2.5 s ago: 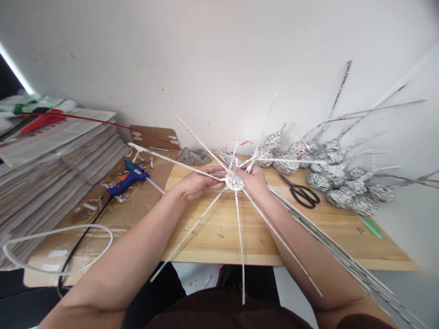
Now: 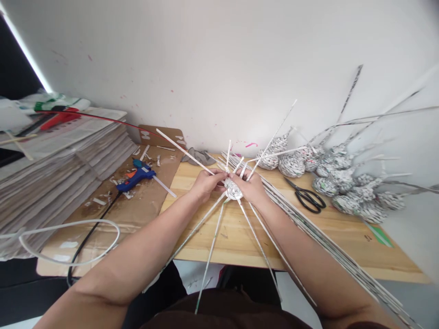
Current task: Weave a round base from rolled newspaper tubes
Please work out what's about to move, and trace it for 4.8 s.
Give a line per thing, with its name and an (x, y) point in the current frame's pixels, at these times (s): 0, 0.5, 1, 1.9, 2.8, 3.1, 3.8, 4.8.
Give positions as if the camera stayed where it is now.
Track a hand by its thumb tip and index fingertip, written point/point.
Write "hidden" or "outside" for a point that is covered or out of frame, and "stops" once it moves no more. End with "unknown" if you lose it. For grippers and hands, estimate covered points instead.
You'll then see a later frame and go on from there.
left hand: (231, 174)/(228, 176) (219, 164)/(215, 160) (233, 175)/(225, 175) (230, 181)/(227, 178) (230, 180)/(230, 179) (231, 178)/(229, 178) stops
right hand: (228, 174)/(233, 179) (223, 181)/(227, 187) (229, 174)/(231, 181) (230, 174)/(232, 179) (231, 175)/(230, 178) (233, 174)/(233, 177) stops

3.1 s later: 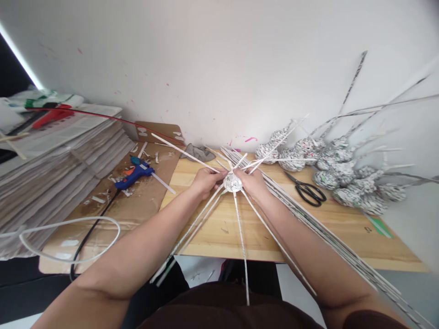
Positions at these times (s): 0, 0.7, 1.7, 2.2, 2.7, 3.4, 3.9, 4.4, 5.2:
woven newspaper base with spokes: (233, 183) (232, 183) (233, 183) (234, 182) (229, 174) (234, 178) (233, 178) (233, 187) (226, 173)
left hand: (231, 173)/(228, 174) (232, 175)/(227, 176) (234, 172)/(227, 174) (236, 172)/(228, 174) (231, 164)/(225, 167) (234, 169)/(228, 171) (233, 168)/(225, 174) (234, 176)/(232, 180) (223, 164)/(217, 167)
right hand: (233, 170)/(233, 173) (232, 170)/(231, 172) (231, 170)/(233, 171) (235, 165)/(236, 169) (231, 168)/(235, 171) (233, 168)/(236, 167) (237, 162)/(234, 160) (233, 168)/(242, 150) (240, 159)/(245, 146)

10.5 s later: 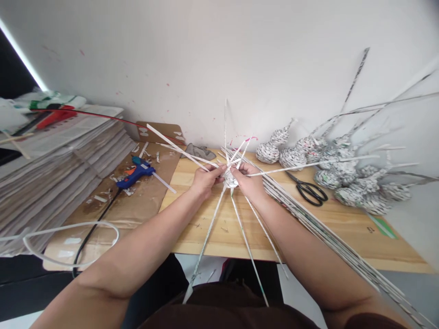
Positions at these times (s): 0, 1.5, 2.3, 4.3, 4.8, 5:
woven newspaper base with spokes: (231, 178) (228, 177) (228, 180) (243, 175) (235, 184) (233, 186)
left hand: (229, 166)/(224, 166) (225, 168)/(224, 169) (228, 168)/(224, 169) (232, 174)/(230, 162) (227, 167)/(226, 169) (231, 175)/(227, 175)
right hand: (230, 168)/(231, 169) (229, 169)/(229, 166) (227, 168)/(231, 166) (239, 162)/(243, 165) (229, 173)/(233, 174) (226, 176)/(230, 176)

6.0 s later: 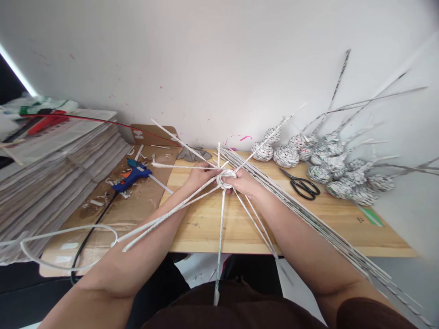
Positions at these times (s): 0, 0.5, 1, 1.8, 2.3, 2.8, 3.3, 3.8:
right hand: (219, 180)/(220, 180) (219, 181)/(221, 179) (221, 173)/(219, 174) (225, 172)/(225, 174) (224, 171)/(225, 165) (225, 171)/(219, 162) (227, 168)/(225, 166) (229, 167)/(229, 164)

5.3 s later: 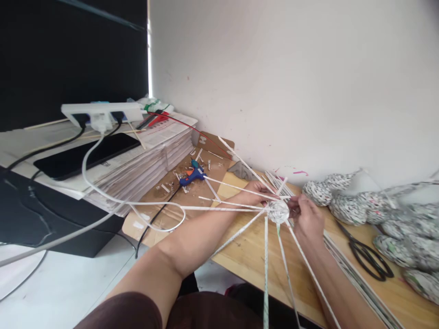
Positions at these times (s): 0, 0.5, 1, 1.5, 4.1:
woven newspaper base with spokes: (278, 212) (273, 229) (168, 212) (158, 228) (161, 218)
left hand: (281, 199)/(277, 196) (282, 210)/(272, 201) (161, 197)/(158, 195) (150, 213)/(146, 209) (158, 202)/(148, 198)

